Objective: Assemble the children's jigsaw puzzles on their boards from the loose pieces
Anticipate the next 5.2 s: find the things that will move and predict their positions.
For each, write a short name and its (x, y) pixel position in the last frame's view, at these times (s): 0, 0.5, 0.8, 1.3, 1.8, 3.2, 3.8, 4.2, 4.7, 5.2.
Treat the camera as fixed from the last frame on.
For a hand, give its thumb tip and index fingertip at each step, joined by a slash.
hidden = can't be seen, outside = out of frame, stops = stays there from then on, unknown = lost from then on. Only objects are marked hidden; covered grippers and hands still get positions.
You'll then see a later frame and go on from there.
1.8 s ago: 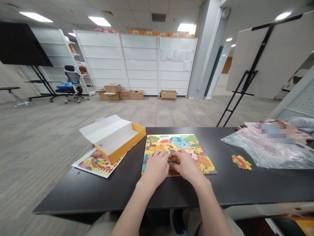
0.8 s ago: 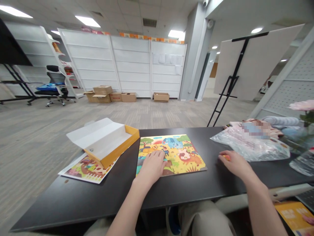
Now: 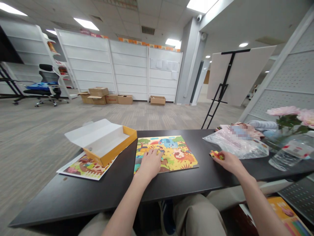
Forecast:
orange lion puzzle piece: (216, 155) (182, 135) (174, 145) (165, 151) (185, 148) (181, 155) stops
green and teal puzzle piece: hidden (216, 155) (216, 155) (216, 155) (216, 155) (215, 154) (215, 158) (167, 153) (164, 162) (164, 163)
left hand: (159, 160)/(163, 154) (158, 158)/(159, 156) (158, 157)/(158, 157) (162, 152)/(162, 148) (165, 160)/(166, 160) (165, 164)/(166, 165) (154, 159)/(156, 157) (152, 166)/(155, 165) (160, 171)/(160, 170) (161, 172)/(161, 167)
right hand: (215, 157)/(218, 157) (181, 139)/(183, 136) (172, 147)/(172, 145) (167, 156)/(167, 149) (187, 145)/(186, 142) (210, 152)/(214, 151) (214, 157)/(218, 155) (165, 157)/(165, 154) (164, 163)/(164, 160) (166, 165)/(165, 164)

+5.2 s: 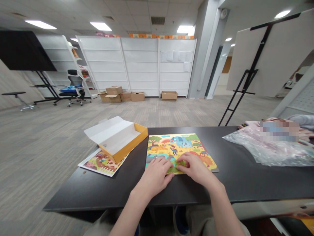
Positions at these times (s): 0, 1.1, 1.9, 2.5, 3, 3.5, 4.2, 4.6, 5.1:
yellow puzzle box with white lid: (119, 139) (119, 139) (119, 139) (118, 127) (172, 132) (170, 135) stops
left hand: (173, 174)/(173, 169) (150, 158)/(148, 152) (143, 149)/(144, 143) (122, 145)/(120, 144) (160, 145)/(161, 145) (158, 152)/(158, 151) (159, 169)/(162, 164) (157, 169)/(163, 163) (157, 167)/(163, 160)
right hand: (179, 166)/(177, 165) (209, 153)/(210, 152) (208, 154)/(207, 154) (206, 154)/(206, 153) (207, 151)/(205, 151) (177, 157)/(175, 159) (166, 173)/(164, 164) (168, 167)/(164, 167) (171, 165)/(163, 164)

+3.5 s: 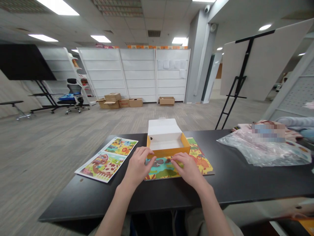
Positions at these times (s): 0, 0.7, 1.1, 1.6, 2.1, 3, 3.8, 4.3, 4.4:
teal and green jigsaw section: (158, 173) (159, 170) (158, 170) (160, 168) (160, 168) (162, 143) (169, 145) stops
left hand: (154, 157)/(154, 155) (155, 174)/(158, 169) (154, 174)/(159, 167) (153, 171)/(160, 165) (151, 171)/(158, 164) (152, 146)/(154, 143) (164, 149)/(160, 150) (157, 154)/(156, 148) (158, 154)/(159, 145)
right hand: (172, 161)/(170, 163) (162, 178)/(161, 169) (164, 171)/(160, 171) (167, 169)/(159, 168) (166, 166)/(160, 167) (173, 139)/(171, 140) (177, 144)/(172, 143) (179, 145)/(176, 146) (178, 144)/(177, 145)

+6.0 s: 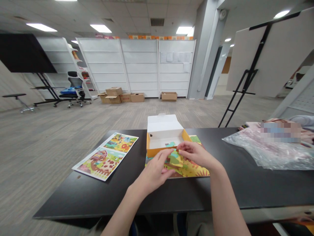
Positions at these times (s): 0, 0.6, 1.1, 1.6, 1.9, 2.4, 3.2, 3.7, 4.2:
orange lion puzzle piece: (194, 160) (194, 160) (194, 160) (194, 160) (194, 160) (194, 160) (194, 160) (196, 159) (187, 152)
green and teal puzzle piece: (174, 159) (173, 145) (173, 145) (173, 145) (173, 145) (173, 145) hidden hidden hidden
yellow puzzle piece: (188, 170) (188, 170) (188, 170) (187, 167) (188, 162) (178, 141) stops
yellow puzzle piece with red leaves: (202, 172) (202, 172) (202, 172) (202, 172) (202, 172) (202, 172) (202, 172) (202, 169) (189, 159)
left hand: (172, 170)/(175, 152) (177, 170)/(179, 167) (189, 177)/(187, 168) (188, 178)/(188, 165) (186, 171)/(187, 156) (182, 173)/(183, 168) (199, 174)/(195, 169) (199, 176)/(196, 166) (186, 161)/(187, 154)
right hand: (178, 152)/(178, 151) (184, 143)/(183, 140) (187, 155)/(191, 160) (185, 161)/(190, 164) (185, 152)/(187, 154) (189, 141)/(188, 138) (198, 155)/(202, 162) (196, 162)/(197, 162) (188, 148)/(189, 152)

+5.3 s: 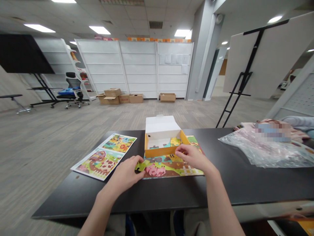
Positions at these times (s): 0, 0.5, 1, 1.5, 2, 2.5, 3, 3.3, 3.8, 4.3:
yellow puzzle box with white lid: (166, 138) (166, 138) (166, 138) (165, 136) (162, 137) (163, 139) (164, 144) (165, 140) stops
illustrated puzzle board: (175, 157) (175, 157) (175, 157) (175, 157) (174, 156) (175, 158) (177, 166) stops
yellow puzzle piece with red leaves: hidden (158, 154) (167, 141) (166, 146) stops
green corner puzzle piece: (142, 166) (147, 155) hidden hidden hidden hidden hidden hidden hidden hidden
left hand: (143, 170)/(143, 165) (155, 152)/(155, 151) (149, 153)/(151, 149) (146, 150)/(148, 146) (150, 153)/(146, 144) (151, 155)/(146, 146) (144, 161)/(145, 159) (147, 154)/(147, 152) (146, 161)/(146, 154) (147, 175)/(149, 163)
right hand: (176, 153)/(177, 157) (164, 158)/(168, 152) (170, 144)/(168, 143) (162, 156)/(161, 157) (193, 149)/(194, 151) (197, 152)/(200, 156) (197, 153)/(201, 158) (195, 153)/(197, 154) (163, 161)/(164, 165) (160, 167)/(158, 168)

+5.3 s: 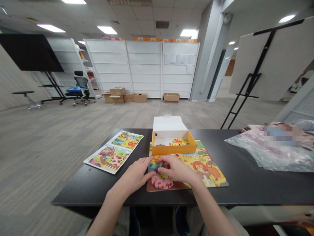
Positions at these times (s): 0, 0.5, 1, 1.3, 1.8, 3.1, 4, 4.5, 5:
blue and gray hippo puzzle piece: (156, 166) (162, 162) (170, 143) (170, 143) (170, 143) hidden hidden hidden hidden
left hand: (153, 172)/(156, 159) (156, 166)/(155, 149) (164, 174)/(164, 164) (165, 173)/(165, 164) (166, 171)/(166, 160) (178, 175)/(177, 164) (179, 174)/(178, 166) (178, 178)/(175, 168) (174, 175)/(174, 170)
right hand: (159, 170)/(157, 166) (165, 155)/(162, 157) (175, 149)/(174, 151) (174, 159)/(175, 166) (171, 160)/(172, 162) (187, 152)/(187, 156) (179, 162)/(180, 165) (181, 158)/(181, 162) (178, 162)/(179, 161)

